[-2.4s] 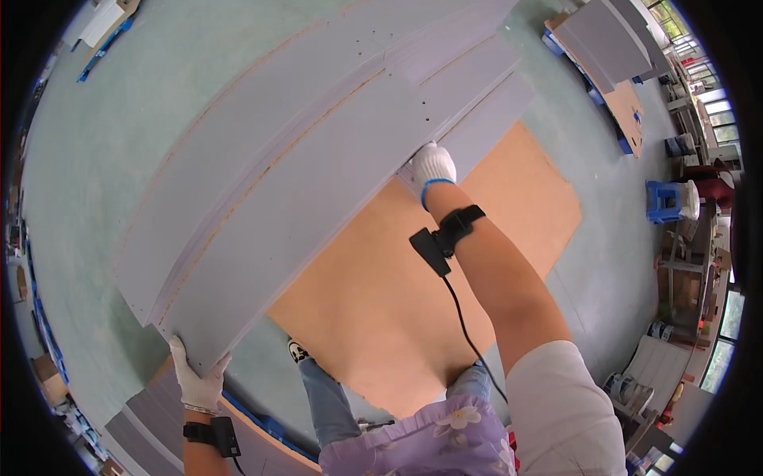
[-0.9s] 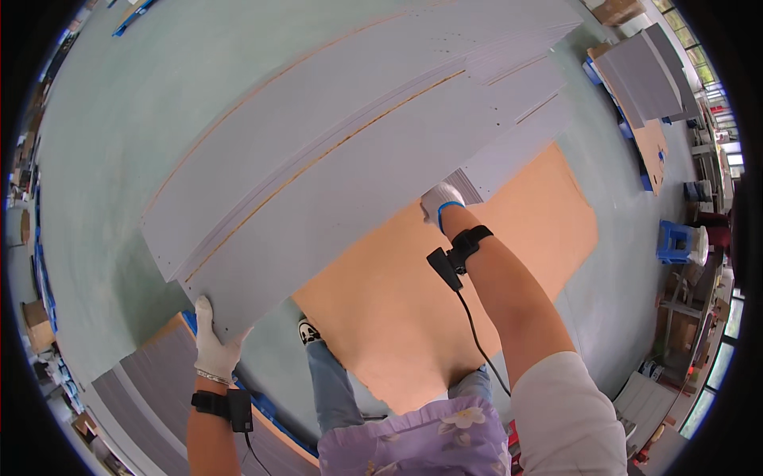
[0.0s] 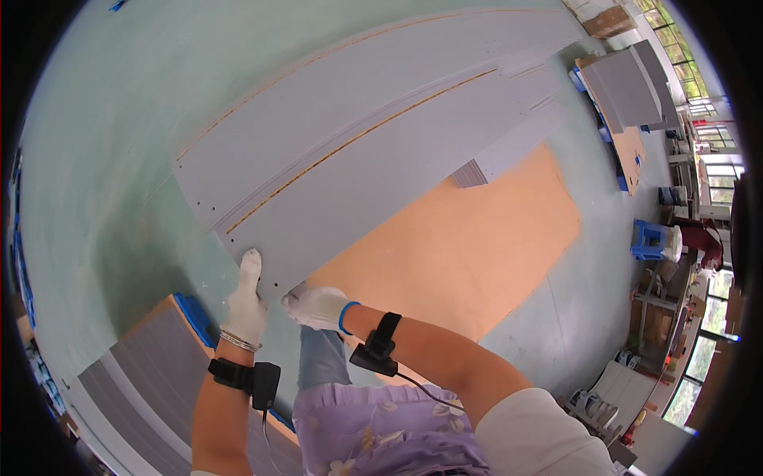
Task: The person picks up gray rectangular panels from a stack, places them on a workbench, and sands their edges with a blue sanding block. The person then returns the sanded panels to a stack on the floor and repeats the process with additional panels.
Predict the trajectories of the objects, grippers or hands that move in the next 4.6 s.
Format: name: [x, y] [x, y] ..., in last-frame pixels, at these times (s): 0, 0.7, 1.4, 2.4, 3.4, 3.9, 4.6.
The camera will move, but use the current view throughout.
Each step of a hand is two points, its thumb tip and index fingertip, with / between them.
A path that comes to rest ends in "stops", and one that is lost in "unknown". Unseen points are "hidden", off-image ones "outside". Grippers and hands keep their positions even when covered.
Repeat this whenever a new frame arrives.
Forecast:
stack of long gray panels: [358, 190] [406, 171] hidden hidden hidden hidden hidden
left hand: [256, 263]/[255, 251] [289, 367]/[291, 379] [581, 374]/[567, 366] [579, 447]/[577, 439] outside outside outside
right hand: [285, 306]/[292, 300] [505, 438]/[510, 434] outside outside outside outside outside

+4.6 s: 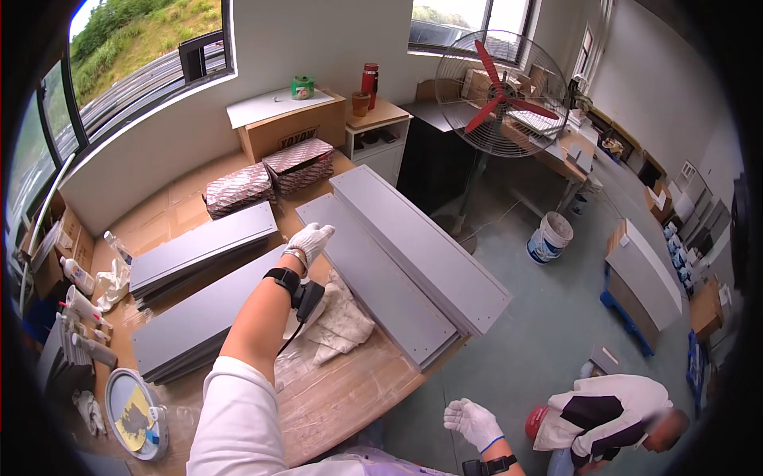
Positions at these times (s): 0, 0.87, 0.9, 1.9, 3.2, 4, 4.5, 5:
stack of gray panels: [374, 283] [368, 278] [369, 279] [404, 331] [320, 461] [246, 452] [233, 450] [217, 457]
left hand: [333, 235]/[322, 228] [331, 219]/[311, 222] [333, 220]/[312, 224] [372, 252]/[354, 258] [225, 475]/[208, 449] outside/[161, 453] [155, 470]/[165, 448] [156, 470]/[169, 449]
right hand: [463, 404]/[453, 405] [443, 371]/[446, 356] [443, 371]/[446, 353] [472, 413]/[465, 416] [465, 409]/[456, 392] [387, 400]/[378, 361] [394, 356]/[382, 347] [332, 418]/[316, 374]

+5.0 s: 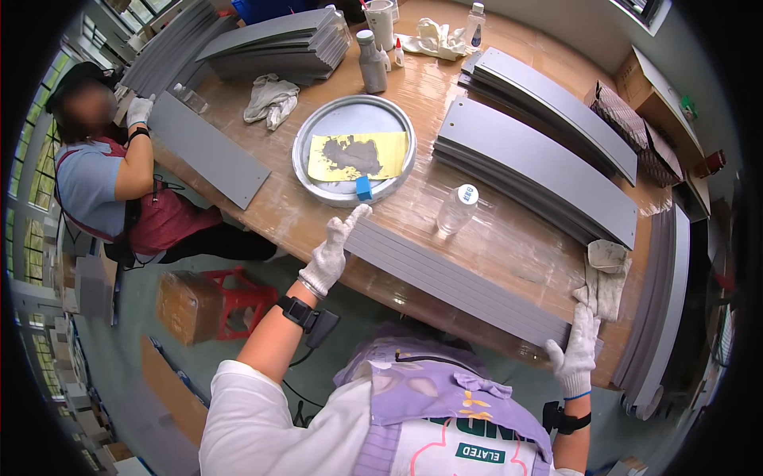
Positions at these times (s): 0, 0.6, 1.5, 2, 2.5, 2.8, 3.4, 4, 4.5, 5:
stack of gray panels: [457, 286] [468, 290] [464, 292] [466, 291] [468, 290] [469, 290] [479, 303] [485, 306] [485, 306] [500, 317]
blue sanding block: [364, 187] [363, 189] [349, 206] [347, 212] [336, 233] [335, 230] [486, 269] [540, 278] [537, 277] [616, 338]
left hand: [332, 220]/[364, 209] [355, 216]/[358, 179] [360, 224]/[355, 191] [357, 232]/[354, 195] [348, 247]/[345, 213] [346, 249]/[341, 214] [479, 286]/[501, 249] [516, 305]/[541, 280] [515, 307]/[539, 288] [499, 340]/[537, 298]
right hand: [548, 345]/[583, 310] [508, 340]/[535, 293] [516, 344]/[540, 296] [517, 345]/[541, 296] unknown

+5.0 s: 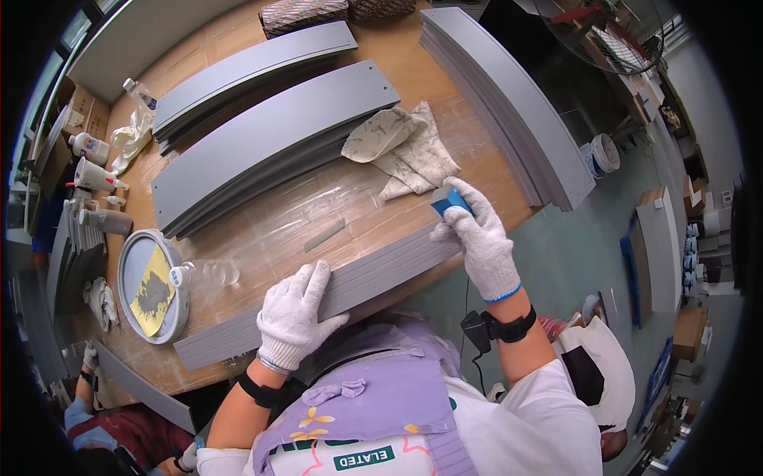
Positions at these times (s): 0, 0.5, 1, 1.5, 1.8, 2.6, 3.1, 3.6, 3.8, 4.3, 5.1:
stack of gray panels: [334, 294] [332, 291] [329, 294] [328, 294] [328, 294] [326, 294] [327, 295] [327, 296] [329, 296] [305, 304] [273, 325]
blue sanding block: [451, 203] [474, 210] [462, 218] [473, 238] [463, 222] [474, 242] [474, 241] [459, 211] [476, 245] [465, 225] [169, 307]
left hand: [341, 320]/[322, 263] [327, 322]/[314, 266] [325, 323]/[311, 267] unknown
right hand: [448, 214]/[444, 188] [478, 213]/[476, 193] [466, 221]/[463, 189] [474, 234]/[466, 203] [467, 229]/[464, 196] [473, 248]/[476, 212] [473, 246]/[470, 212] [461, 219]/[461, 188] [476, 251]/[471, 219] [489, 215]/[466, 198] [183, 322]/[170, 292]

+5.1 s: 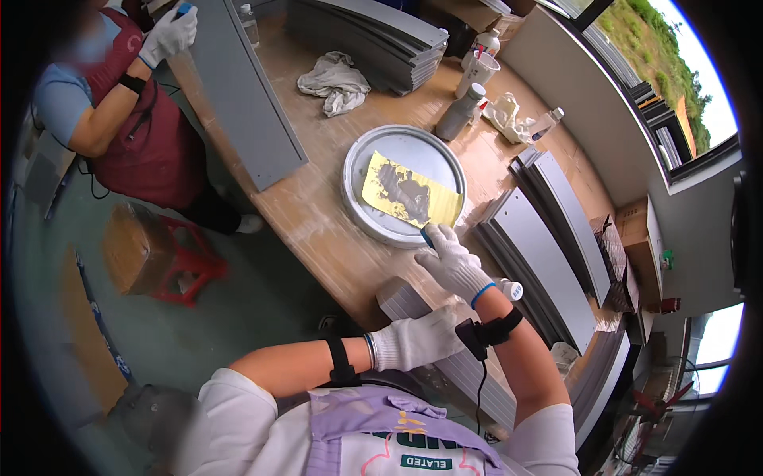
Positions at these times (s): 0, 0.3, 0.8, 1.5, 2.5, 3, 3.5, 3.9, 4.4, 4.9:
stack of gray panels: [453, 357] [450, 348] [448, 340] [452, 359] [455, 364] [449, 370] [458, 358] [452, 354] [462, 352] [463, 351]
left hand: [439, 356]/[466, 335] [445, 352]/[467, 339] [440, 356]/[467, 334] [368, 319]/[397, 248] [390, 302]/[377, 291] [398, 295]/[368, 305] [391, 300]/[399, 284] [401, 264]/[386, 273] [379, 265]/[396, 252] [390, 270]/[402, 256]
right hand: [419, 259]/[432, 228] [416, 257]/[428, 220] [460, 335]/[478, 300] [501, 435]/[541, 416] [532, 420]/[522, 417] [533, 414]/[516, 419] [543, 399]/[525, 401] [545, 405]/[533, 399] [559, 411]/[544, 395] [559, 406]/[549, 396]

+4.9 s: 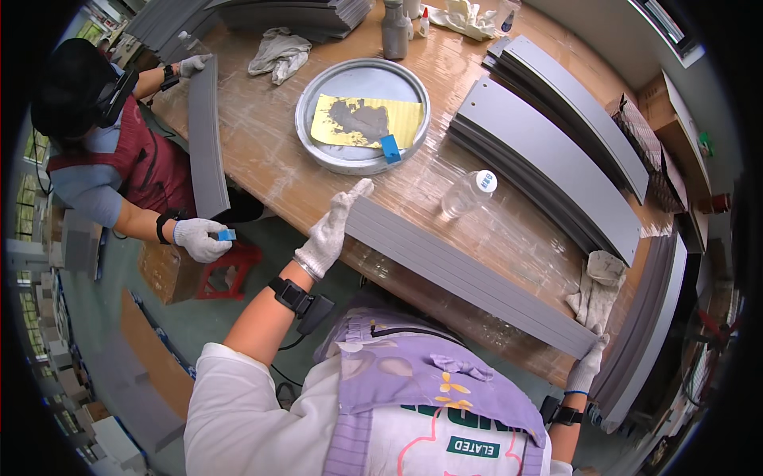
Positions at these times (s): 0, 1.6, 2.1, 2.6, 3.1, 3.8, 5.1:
stack of gray panels: [471, 276] [454, 256] [458, 250] [458, 254] [451, 260] [463, 283] [458, 275]
blue sanding block: [390, 149] [390, 149] [390, 149] [390, 149] [390, 149] hidden [346, 195]
left hand: [340, 197]/[366, 183] [448, 396]/[432, 364] [464, 401]/[451, 373] [465, 404]/[453, 378] [476, 397]/[464, 371] [393, 154]/[399, 148] [353, 210]/[356, 168]
right hand: [612, 335]/[601, 322] [521, 320]/[548, 281] [526, 313]/[550, 279] [523, 310]/[545, 274] [522, 313]/[545, 277] [509, 335]/[537, 288] [514, 333]/[541, 283]

